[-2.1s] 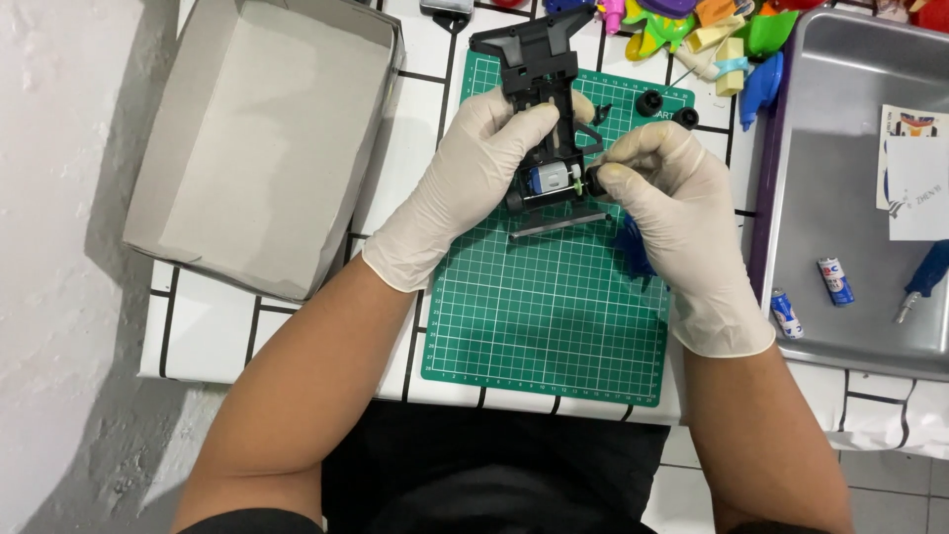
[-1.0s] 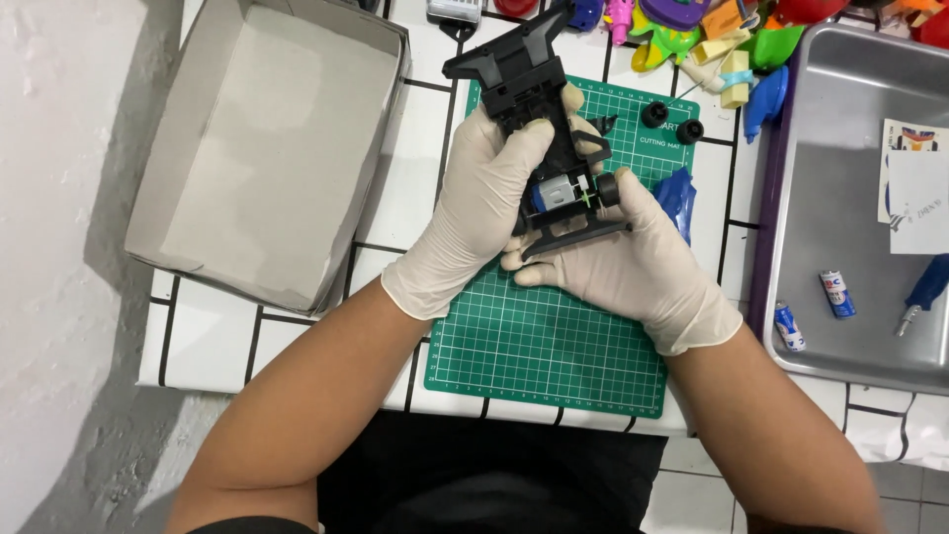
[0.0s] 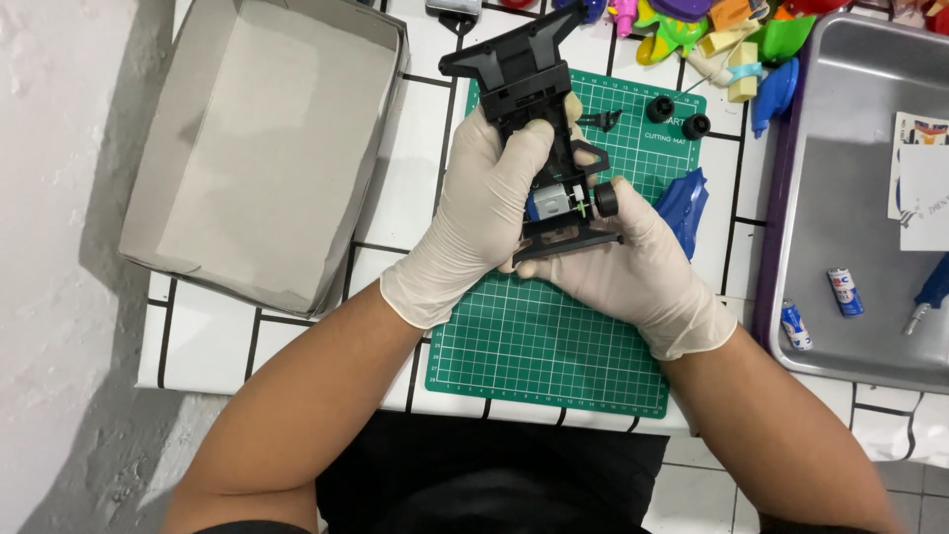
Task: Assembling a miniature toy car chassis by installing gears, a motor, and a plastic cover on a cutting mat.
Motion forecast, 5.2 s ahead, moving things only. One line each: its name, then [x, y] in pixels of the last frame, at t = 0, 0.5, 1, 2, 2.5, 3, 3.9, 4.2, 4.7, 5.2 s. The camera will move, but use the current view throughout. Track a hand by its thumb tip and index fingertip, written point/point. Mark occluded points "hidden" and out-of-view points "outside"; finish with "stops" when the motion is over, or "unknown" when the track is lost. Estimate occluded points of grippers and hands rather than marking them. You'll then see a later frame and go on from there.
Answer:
left hand: [552, 123]/[578, 113] [551, 124]/[581, 114] [552, 123]/[584, 117] [553, 111]/[593, 113] [557, 114]/[591, 113] [556, 108]/[594, 108] [558, 109]/[594, 110] [560, 110]/[595, 112] [588, 123]/[610, 124] [585, 129]/[609, 128]
right hand: [609, 180]/[522, 189] [609, 183]/[524, 189] [604, 182]/[522, 197] [596, 199]/[595, 171] [643, 162]/[602, 201] [632, 197]/[601, 170] [645, 181]/[603, 176] [647, 186]/[605, 186] [646, 178]/[603, 187] [641, 193]/[604, 209]

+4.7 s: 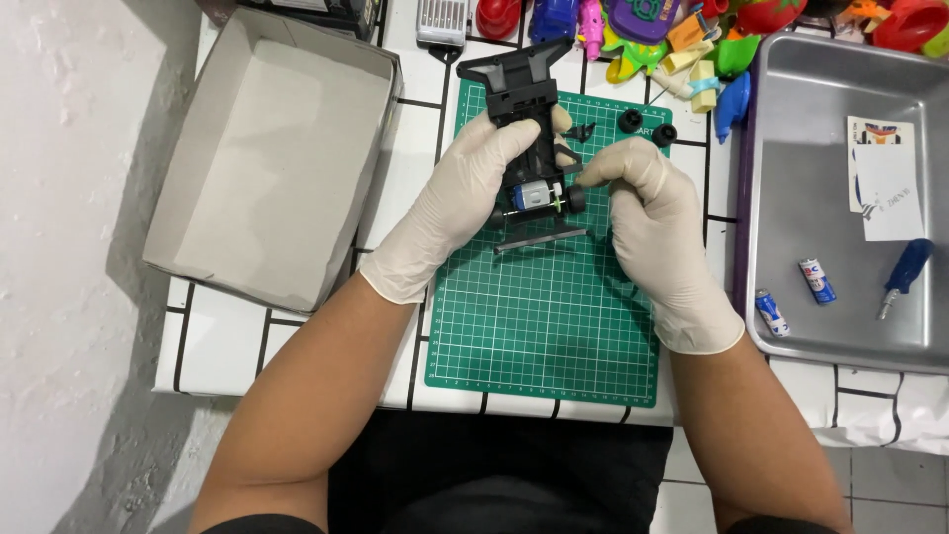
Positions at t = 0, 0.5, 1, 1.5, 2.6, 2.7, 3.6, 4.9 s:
black toy car chassis: [529, 151] [533, 154] [529, 150] [533, 144] [564, 182] [563, 184] [557, 218] [551, 227]
left hand: [560, 126]/[580, 128] [558, 132]/[580, 132] [559, 127]/[576, 120] [552, 124]/[568, 102] [590, 153]/[581, 96] [536, 117]/[494, 35] [520, 160]/[538, 147] [483, 86]/[493, 82]
right hand: [620, 180]/[581, 188] [618, 194]/[585, 208] [621, 189]/[586, 172] [580, 177]/[585, 160] [586, 180]/[592, 152] [592, 189]/[594, 169] [590, 231]/[585, 211] [528, 198]/[523, 187]

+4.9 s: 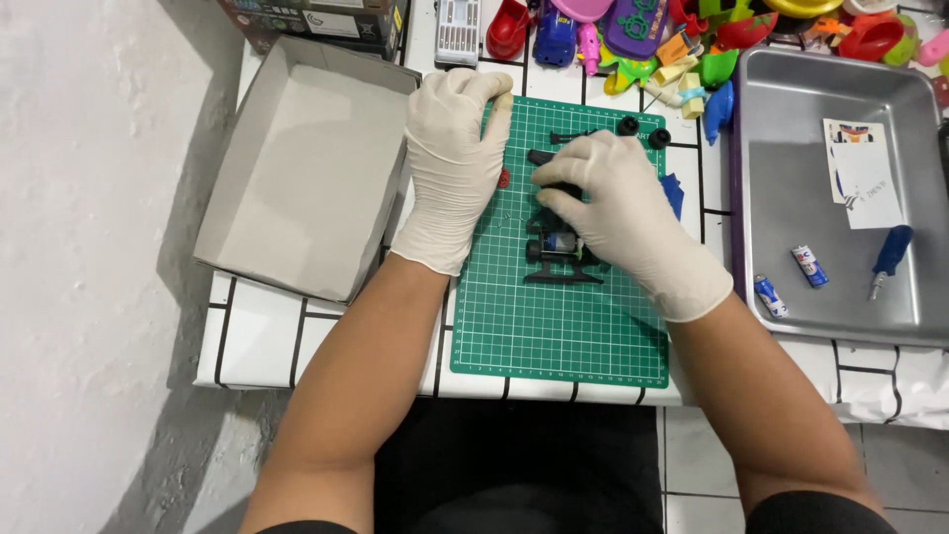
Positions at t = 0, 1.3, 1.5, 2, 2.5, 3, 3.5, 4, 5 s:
small red roller: hidden [621, 148] [616, 152] [601, 159] stops
small red roller: hidden hidden hidden hidden hidden hidden hidden [505, 175] [546, 148]
left hand: [500, 92]/[508, 89] [566, 181]/[573, 151] [567, 189]/[576, 145] [562, 197]/[571, 154] [561, 196]/[572, 153] [560, 196]/[573, 151] [561, 198]/[573, 148] [509, 131]/[514, 126] [548, 150]/[556, 138]
right hand: [539, 193]/[534, 184] [613, 157]/[617, 130] [612, 163]/[610, 139] [597, 169]/[596, 147] [596, 162]/[593, 142] [599, 171]/[599, 151] [611, 171]/[621, 157] [622, 147]/[614, 135] [569, 167]/[569, 142]

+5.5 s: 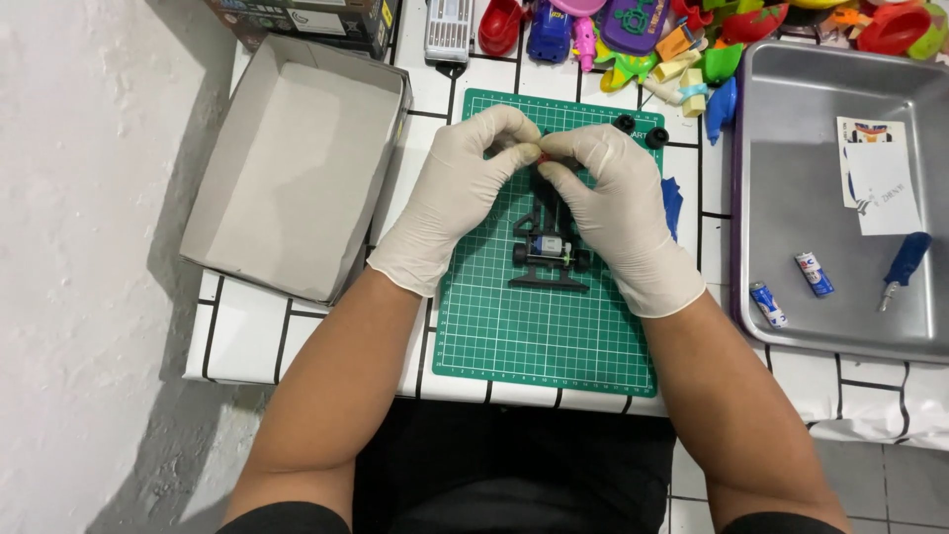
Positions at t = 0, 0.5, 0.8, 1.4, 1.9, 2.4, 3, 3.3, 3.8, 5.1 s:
small red roller: [541, 157] [543, 153] [522, 150] stops
left hand: [545, 148]/[544, 139] [510, 163]/[512, 151] [513, 164]/[511, 156] [515, 165]/[508, 138] [517, 169]/[513, 126] [552, 207]/[513, 98] [554, 207]/[513, 99] [552, 209]/[512, 99] [550, 206]/[504, 157] [553, 204]/[505, 99]
right hand: [544, 163]/[542, 140] [555, 160]/[541, 145] [531, 158]/[520, 142] [525, 154]/[511, 139] [527, 154]/[512, 143] [528, 155]/[508, 144] [525, 157]/[507, 145] [530, 147]/[511, 143] [534, 145]/[515, 142] [523, 152]/[510, 142]

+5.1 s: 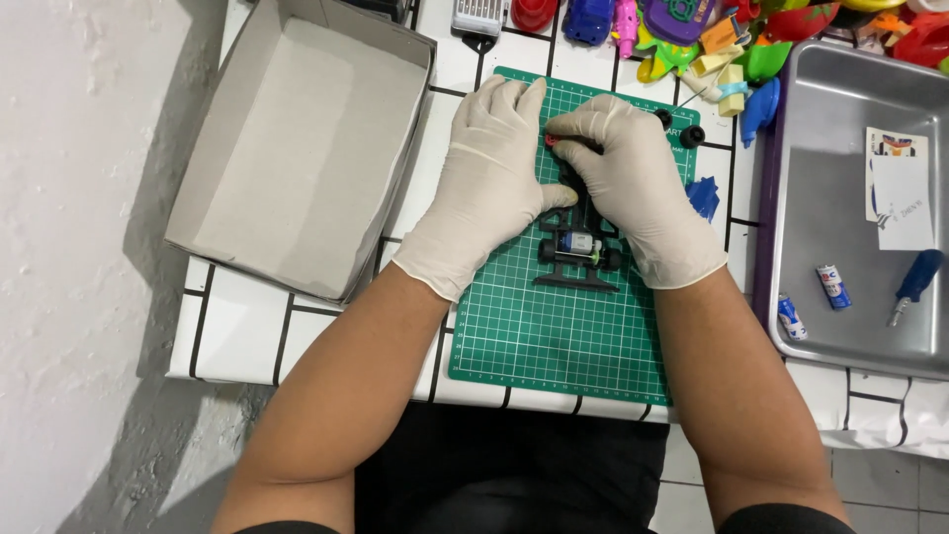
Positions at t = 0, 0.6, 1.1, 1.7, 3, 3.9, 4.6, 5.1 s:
black toy car chassis: [581, 215] [581, 216] [583, 214] [583, 216] [675, 327] [675, 327] [675, 327] [643, 261]
small red roller: hidden hidden hidden hidden hidden [641, 176] [644, 239] [633, 292]
left hand: [579, 201]/[539, 83] [578, 201]/[541, 85] [578, 202]/[541, 85] [577, 203]/[543, 86] [536, 73]/[543, 53] [647, 180]/[638, 186] [641, 235]/[648, 239] [613, 282]/[640, 238]
right hand: [557, 144]/[544, 133] [577, 150]/[549, 132] [568, 144]/[555, 133] [555, 143]/[546, 139] [512, 169]/[504, 157] [634, 183]/[643, 160] [638, 244]/[654, 228] [636, 302]/[641, 284]

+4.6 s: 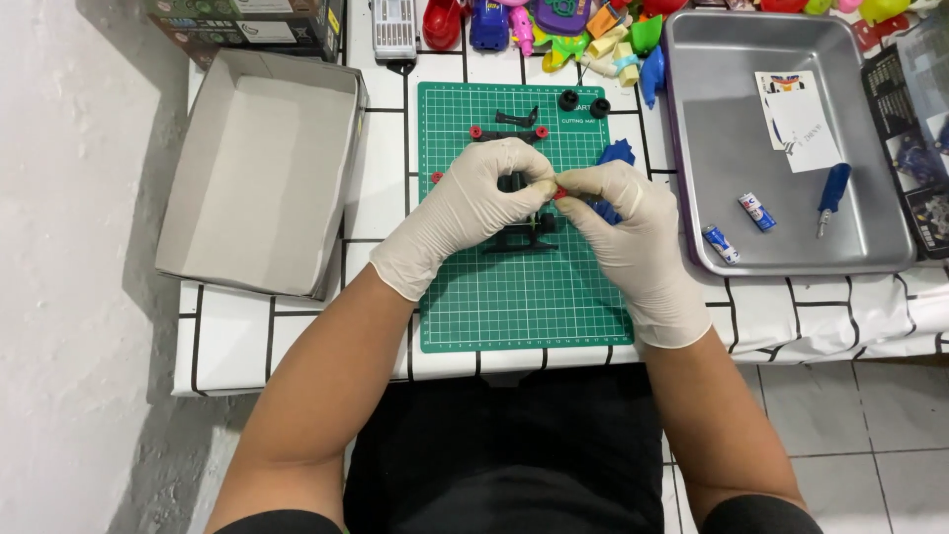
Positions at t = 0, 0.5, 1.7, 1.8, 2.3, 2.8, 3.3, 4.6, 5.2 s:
small red roller: [559, 193] [567, 244] [556, 246] [555, 246] [557, 246] [557, 246] [557, 246] [557, 246] hidden
small red roller: [436, 178] [436, 178] [436, 178] [436, 178] [436, 178] [436, 178] hidden [473, 275] [506, 260]
left hand: [549, 187]/[554, 188] [545, 238]/[558, 195] [544, 254]/[545, 217] [543, 253]/[545, 217] [544, 253]/[546, 213] [545, 255]/[553, 212] [492, 139]/[497, 147] [483, 269]/[481, 253] [474, 267]/[466, 246]
right hand: [550, 196]/[556, 178] [567, 250]/[566, 233] [563, 250]/[553, 237] [561, 250]/[552, 239] [570, 269]/[574, 251] [558, 270]/[572, 248] [588, 263]/[579, 263] [513, 296]/[516, 272] [510, 263]/[506, 248]

